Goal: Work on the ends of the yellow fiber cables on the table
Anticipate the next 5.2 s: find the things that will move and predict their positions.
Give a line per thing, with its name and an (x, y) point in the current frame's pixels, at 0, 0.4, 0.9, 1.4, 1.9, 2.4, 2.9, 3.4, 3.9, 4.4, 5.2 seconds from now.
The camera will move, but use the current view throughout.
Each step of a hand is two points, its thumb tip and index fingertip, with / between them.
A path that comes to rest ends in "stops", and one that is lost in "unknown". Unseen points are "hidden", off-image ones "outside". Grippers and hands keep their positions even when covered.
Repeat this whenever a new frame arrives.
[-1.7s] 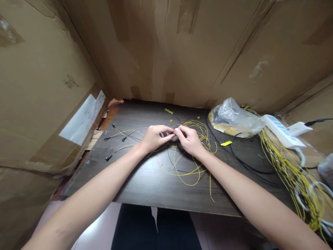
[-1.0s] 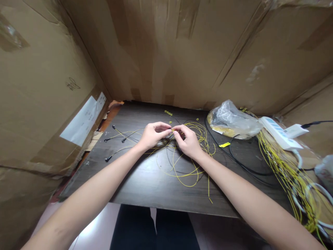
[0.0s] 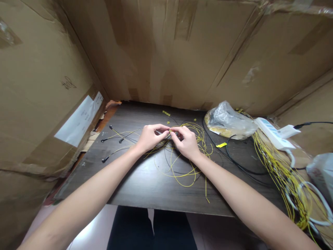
left hand: (169, 131)/(170, 130) (169, 134)/(171, 133) (170, 134)/(171, 133) (170, 135)/(171, 134) (170, 134)/(171, 134) (170, 136)/(171, 134) (171, 135)/(170, 134) (170, 137)/(171, 136) (171, 137)/(171, 137) (170, 137)/(171, 135) (169, 135)/(172, 134)
right hand: (171, 133)/(168, 132) (173, 131)/(169, 132) (172, 131)/(170, 136) (172, 131)/(172, 138) (172, 131)/(172, 137) (172, 134)/(172, 137) (172, 133)/(172, 137) (172, 133)/(173, 138) (172, 133)/(174, 139) (172, 132)/(173, 138) (172, 132)/(172, 136)

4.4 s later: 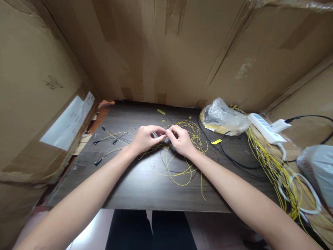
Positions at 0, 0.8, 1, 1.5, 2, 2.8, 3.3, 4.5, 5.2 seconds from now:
right hand: (166, 131)/(168, 138) (166, 131)/(167, 135) (167, 130)/(170, 139) (167, 130)/(171, 139) (167, 130)/(169, 137) (167, 129)/(170, 138) (166, 129)/(170, 138) (165, 130)/(167, 139) (182, 126)/(179, 130)

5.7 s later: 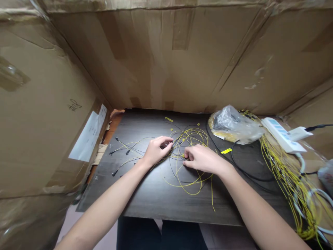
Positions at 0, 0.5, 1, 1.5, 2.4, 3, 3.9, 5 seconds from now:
right hand: (187, 161)/(189, 160) (184, 155)/(182, 157) (179, 141)/(176, 141) (176, 143)/(174, 142) (177, 143)/(173, 143) (175, 145)/(172, 143) (175, 143)/(174, 144) (176, 143)/(176, 148)

